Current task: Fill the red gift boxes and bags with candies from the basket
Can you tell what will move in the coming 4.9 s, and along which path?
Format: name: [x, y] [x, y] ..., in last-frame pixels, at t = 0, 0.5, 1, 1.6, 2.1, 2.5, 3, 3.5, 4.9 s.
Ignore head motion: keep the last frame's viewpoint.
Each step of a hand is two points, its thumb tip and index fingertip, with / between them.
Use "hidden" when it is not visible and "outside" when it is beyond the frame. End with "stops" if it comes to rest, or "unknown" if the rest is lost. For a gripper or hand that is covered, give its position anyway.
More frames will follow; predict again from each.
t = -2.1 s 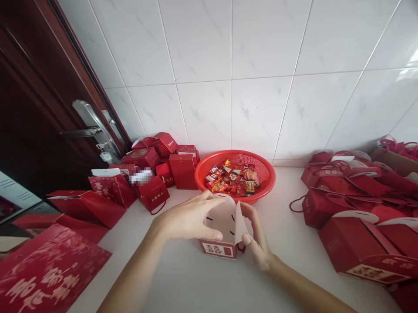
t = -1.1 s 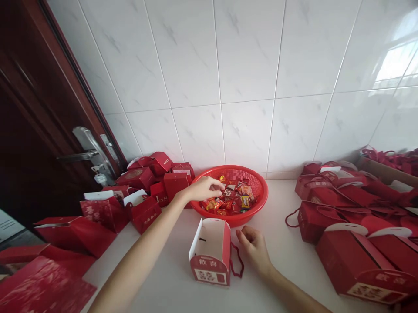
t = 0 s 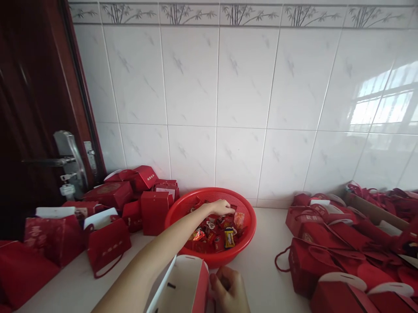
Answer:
red candy packet with white lettered band: hidden [235, 207] [228, 212] [240, 263] [233, 273] [227, 271] [226, 273] [234, 264] [262, 229]
red candy packet with round white label: hidden hidden hidden hidden hidden hidden hidden [221, 215] [247, 225]
left hand: [234, 213]/[230, 212] [240, 203]/[237, 203] [227, 221]/[226, 204] [234, 275]/[240, 259] [205, 210]/[210, 211] [216, 207]/[216, 204] [215, 206]/[214, 202] [218, 213]/[223, 210] [205, 234]/[208, 227]
right hand: [209, 272]/[218, 289] [208, 273]/[216, 290] [222, 264]/[223, 285] [230, 274]/[225, 270] [230, 272]/[222, 273] [222, 271]/[215, 274] [222, 269]/[215, 272] [229, 260]/[224, 263] [247, 227]/[250, 230]

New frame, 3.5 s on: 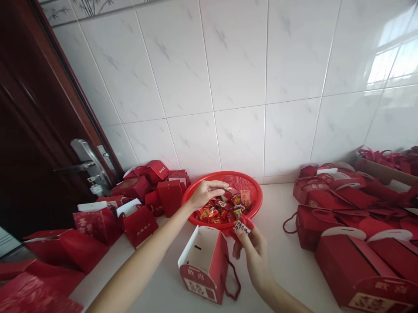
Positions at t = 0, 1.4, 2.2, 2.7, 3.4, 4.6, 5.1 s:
red candy packet with white lettered band: [242, 229] [265, 199] stops
red candy packet with round white label: [228, 193] [251, 198] [249, 199] stops
left hand: [225, 191]/[229, 188] [218, 210]/[220, 205] [218, 209]/[213, 209] unknown
right hand: [237, 225]/[234, 229] [252, 199]/[255, 201] [251, 200]/[251, 201] stops

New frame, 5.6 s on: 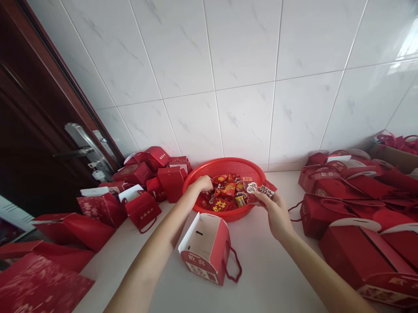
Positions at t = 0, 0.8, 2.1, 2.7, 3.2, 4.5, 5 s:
left hand: [216, 175]/[214, 172] [217, 203]/[214, 203] [228, 211]/[225, 207] unknown

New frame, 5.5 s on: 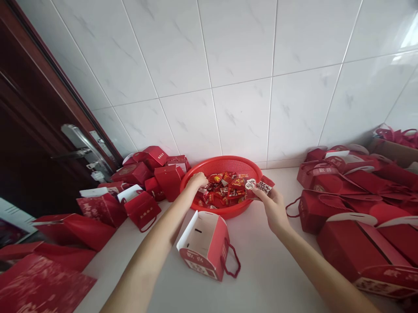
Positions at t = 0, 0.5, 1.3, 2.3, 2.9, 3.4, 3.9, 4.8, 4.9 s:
left hand: [209, 180]/[205, 178] [209, 184]/[206, 184] [221, 186]/[221, 183] [235, 191]/[224, 191] [224, 172]/[224, 177] [239, 201]/[236, 197] [224, 188]/[236, 188] [228, 199]/[235, 193] [231, 200]/[234, 195]
right hand: [252, 186]/[250, 184] [252, 186]/[251, 184] [251, 185]/[250, 185] [251, 186]/[250, 186] [254, 187]/[255, 188] stops

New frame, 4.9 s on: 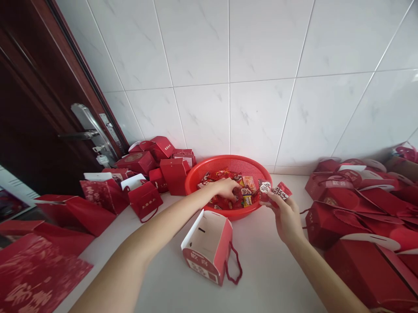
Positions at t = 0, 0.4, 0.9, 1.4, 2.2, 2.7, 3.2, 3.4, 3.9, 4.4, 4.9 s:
red candy packet with white lettered band: [282, 192] [282, 192] [281, 192] [281, 192] [281, 187] [293, 187] [297, 184] [295, 184] [296, 185] [290, 187] [277, 191]
red candy packet with round white label: [265, 189] [265, 189] [265, 189] [264, 189] [266, 187] [274, 186] [277, 184] [275, 185] [275, 186] [272, 189] [258, 195]
dark red candy packet with black lettering: [241, 191] [241, 192] [239, 192] [237, 192] [250, 185] [259, 188] [261, 188] [260, 188] [261, 190] [259, 193] [249, 202]
small orange-red wrapped candy: hidden hidden hidden hidden hidden hidden hidden hidden [226, 192] [220, 207] [221, 205]
left hand: [236, 201]/[238, 196] [234, 203]/[237, 197] [232, 203]/[237, 195] [234, 200]/[235, 196] [239, 186]/[243, 192] [226, 200]/[228, 201] unknown
right hand: [266, 191]/[267, 192] [266, 191]/[267, 193] [266, 191]/[266, 192] [266, 191]/[266, 191] [269, 185]/[263, 184] [282, 183]/[275, 185] [284, 182]/[276, 182] [281, 183]/[275, 184] [281, 183]/[277, 186] [275, 186]/[275, 187] [260, 190]/[261, 193]

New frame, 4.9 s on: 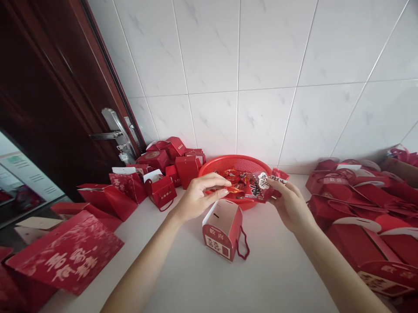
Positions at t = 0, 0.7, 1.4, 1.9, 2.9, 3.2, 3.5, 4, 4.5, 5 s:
red gift box with white interior and cord handle: [223, 229] [223, 229] [244, 239] [246, 241] [246, 242] [245, 243] [247, 239] [244, 235] [243, 235] [243, 238]
red candy packet with white lettered band: [279, 178] [266, 175] [268, 174] [263, 187] [255, 211] [253, 215] [259, 203] [254, 195] [249, 192] [240, 213]
red candy packet with round white label: [263, 182] [251, 180] [254, 183] [251, 200] [245, 224] [244, 228] [252, 213] [242, 233] [242, 233] hidden
dark red candy packet with black lettering: [255, 189] [243, 189] [247, 193] [248, 210] [245, 236] [245, 240] [241, 240] stops
small orange-red wrapped candy: [234, 190] [241, 234] [241, 234] [241, 234] hidden hidden hidden hidden hidden hidden
left hand: [229, 191]/[232, 187] [218, 207]/[221, 212] [233, 204]/[240, 207] [240, 219]/[239, 221] [238, 243]/[244, 212] [238, 244]/[244, 209] [240, 240]/[239, 202] [237, 238]/[239, 202] [236, 238]/[239, 207] [235, 238]/[245, 205]
right hand: [265, 177]/[266, 181] [253, 174]/[250, 177] [255, 176]/[252, 178] [251, 194]/[249, 199] [247, 216]/[248, 222] [245, 220]/[246, 225] [253, 205]/[263, 211] [254, 203]/[257, 209] [245, 198]/[252, 208] [244, 220]/[249, 221]

